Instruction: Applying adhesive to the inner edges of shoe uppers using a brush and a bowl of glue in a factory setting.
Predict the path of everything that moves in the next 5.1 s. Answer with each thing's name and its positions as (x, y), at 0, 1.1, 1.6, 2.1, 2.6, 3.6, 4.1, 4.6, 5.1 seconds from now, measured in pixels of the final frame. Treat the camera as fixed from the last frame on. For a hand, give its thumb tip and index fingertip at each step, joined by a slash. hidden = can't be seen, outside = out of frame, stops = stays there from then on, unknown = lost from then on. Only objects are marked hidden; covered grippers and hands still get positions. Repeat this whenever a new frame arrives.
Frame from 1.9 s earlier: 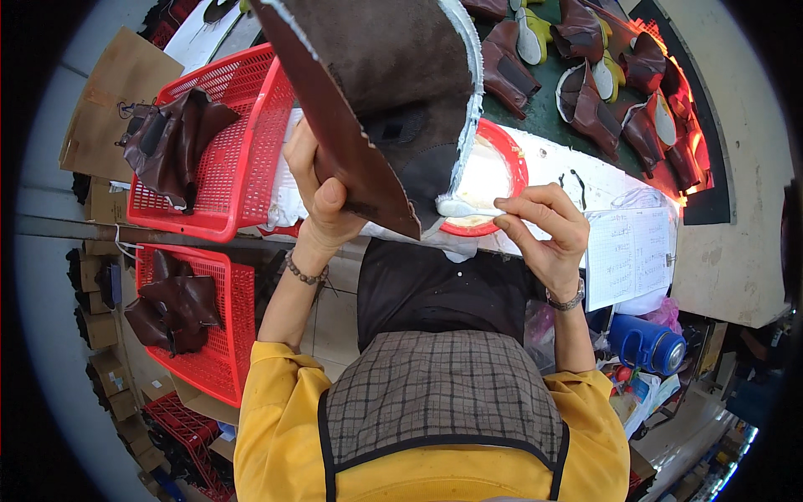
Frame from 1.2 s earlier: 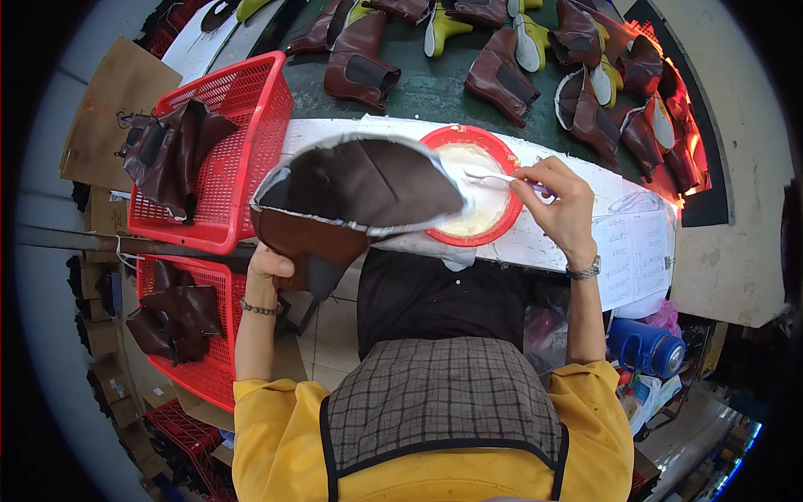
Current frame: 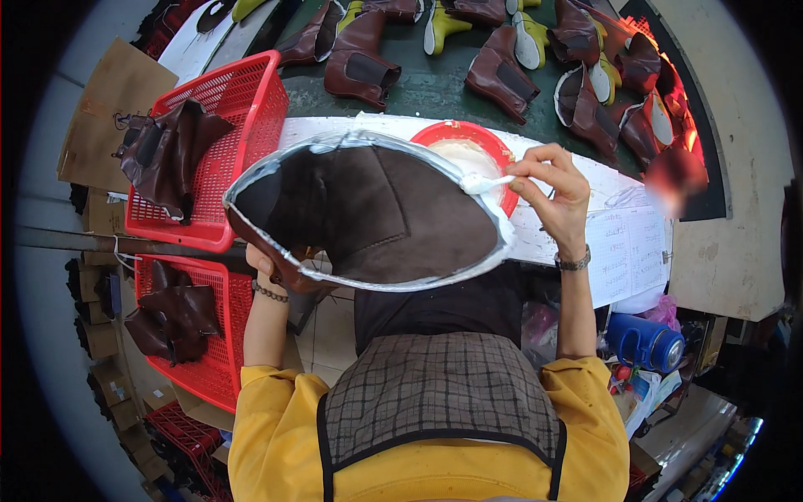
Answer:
white glue brush: (496, 182) (554, 162) (554, 169) (553, 168) (555, 161) (553, 159) (549, 155) (552, 153) (557, 158)
brown leather boot upper: hidden (330, 164) (330, 164) (330, 164) (325, 164) (311, 50) (318, 59) stops
brown leather boot upper: (311, 38) (311, 38) (313, 40) outside stops
right hand: (509, 187)/(511, 170) (557, 171)/(547, 180) (554, 179)/(546, 188) (553, 180)/(546, 190) (555, 172)/(546, 179) stops

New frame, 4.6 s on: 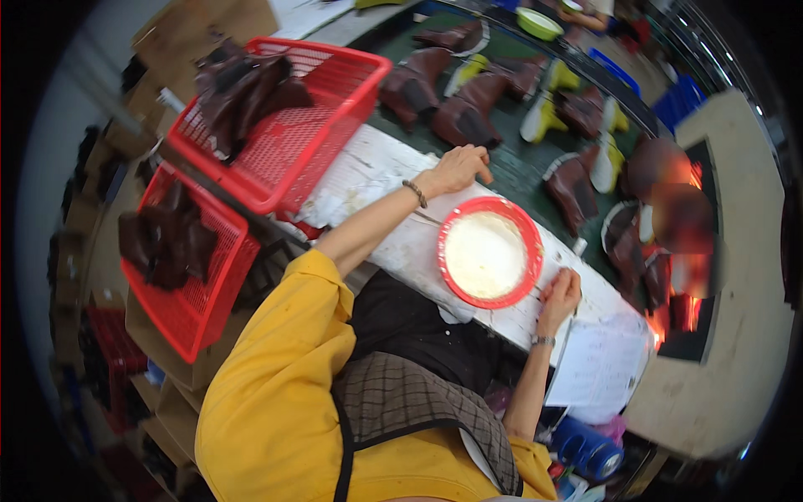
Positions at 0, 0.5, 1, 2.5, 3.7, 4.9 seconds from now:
white glue brush: (572, 259) (574, 265) (559, 268) (495, 237) (516, 259) (505, 199)
brown leather boot upper: (228, 88) (228, 88) (252, 84) (393, 273) (373, 206) (413, 226)
left hand: (475, 176)/(483, 178) (285, 104)/(279, 75) (216, 80)/(221, 55) (408, 254)/(422, 232) (393, 193)/(400, 149) (355, 301)/(354, 202)
right hand: (566, 270)/(558, 273) (568, 274)/(559, 277) (568, 270)/(563, 265) (513, 252)/(516, 239) (525, 264)/(527, 262) (518, 220)/(524, 210)

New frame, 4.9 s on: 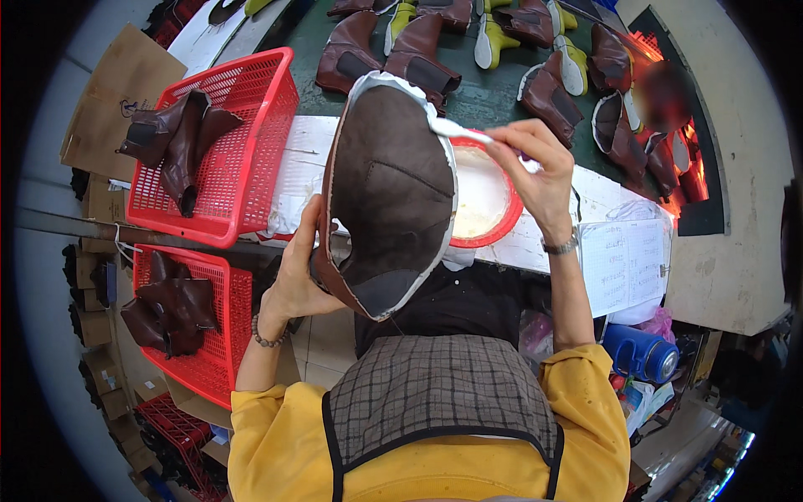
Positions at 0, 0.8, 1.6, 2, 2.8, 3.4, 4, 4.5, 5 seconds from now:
white glue brush: (470, 133) (489, 144) (444, 234) (493, 193) (441, 162) (483, 182) (538, 159) (540, 169) (548, 177)
brown leather boot upper: (386, 198) (382, 140) (332, 109) (343, 137) (385, 250) (350, 217) (285, 99) outside (309, 34)
left hand: (362, 296)/(315, 202) (375, 247)/(296, 162) (370, 152)/(302, 169) (331, 225)/(270, 118) (337, 240)/(317, 165) (305, 249)/(289, 191) (216, 147)/(257, 110) (264, 20)/outside (295, 41)/(302, 22)
right hand: (493, 150)/(496, 137) (507, 171)/(510, 154) (463, 241)/(468, 221) (508, 193)/(509, 189) (473, 163)/(469, 148) (493, 189)/(493, 174) (539, 174)/(532, 175) (542, 185)/(536, 185) (544, 189)/(541, 189)

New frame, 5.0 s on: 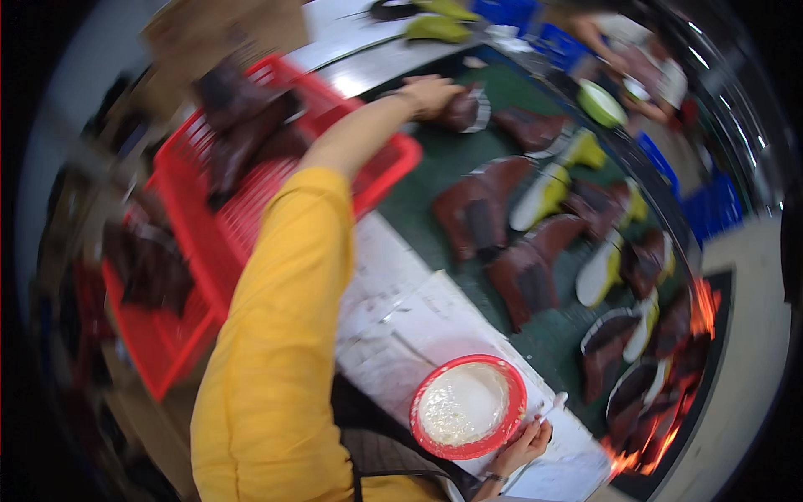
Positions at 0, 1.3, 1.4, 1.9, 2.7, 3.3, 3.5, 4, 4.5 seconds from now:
white glue brush: (548, 409) (503, 436) (501, 438) (489, 477) (503, 445) (487, 463) (508, 460) (477, 485) (502, 449)
brown leather boot upper: (454, 108) (488, 159) stops
brown leather boot upper: (157, 266) (195, 336) (218, 356) (372, 442) (408, 340) (425, 350) (431, 391) (464, 367) (419, 302)
left hand: (436, 103)/(457, 88) (182, 341)/(170, 298) (205, 361)/(194, 314) (400, 463)/(416, 435) (397, 377)/(411, 308) (367, 400)/(380, 372) (367, 438)/(373, 417) (416, 411)/(374, 449) (361, 378)/(355, 326)
right hand: (537, 418)/(535, 414) (513, 434)/(518, 428) (514, 435)/(518, 430) (505, 467)/(514, 463) (511, 443)/(516, 439) (496, 463)/(503, 456) (506, 454)/(514, 448) (486, 480)/(498, 480) (499, 450)/(502, 444)

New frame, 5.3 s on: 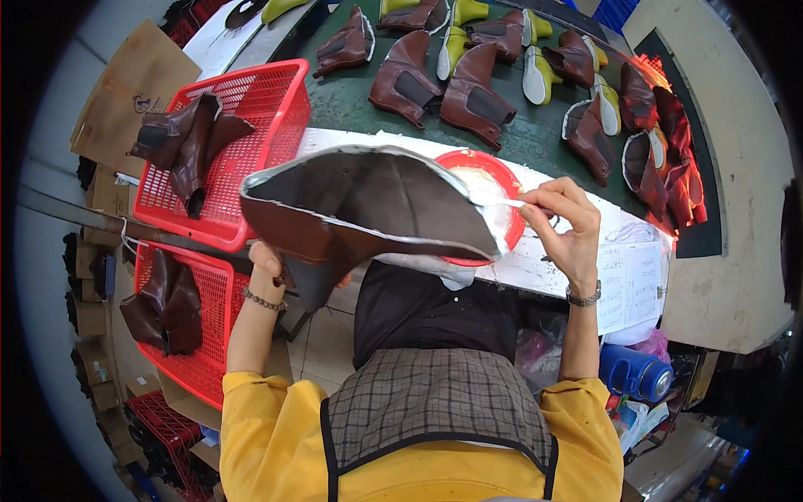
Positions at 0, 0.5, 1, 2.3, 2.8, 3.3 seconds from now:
white glue brush: (504, 202) (412, 182) (488, 198) (539, 227) (525, 197) hidden
brown leather boot upper: (346, 45) (346, 45) (346, 45) (346, 45) (346, 45) (353, 10)
brown leather boot upper: (364, 220) (423, 266) (324, 214) (263, 65) (291, 100) (334, 111)
left hand: (268, 266)/(317, 228) (319, 235)/(355, 204) (302, 268)/(314, 246) (236, 102)/(243, 88) (309, 152)/(290, 133) (333, 165)/(315, 149)
right hand: (522, 208)/(523, 196) (451, 175)/(447, 161) (499, 204)/(501, 194) (563, 217)/(557, 217) (371, 87)/(361, 75) (352, 38)/(352, 28)

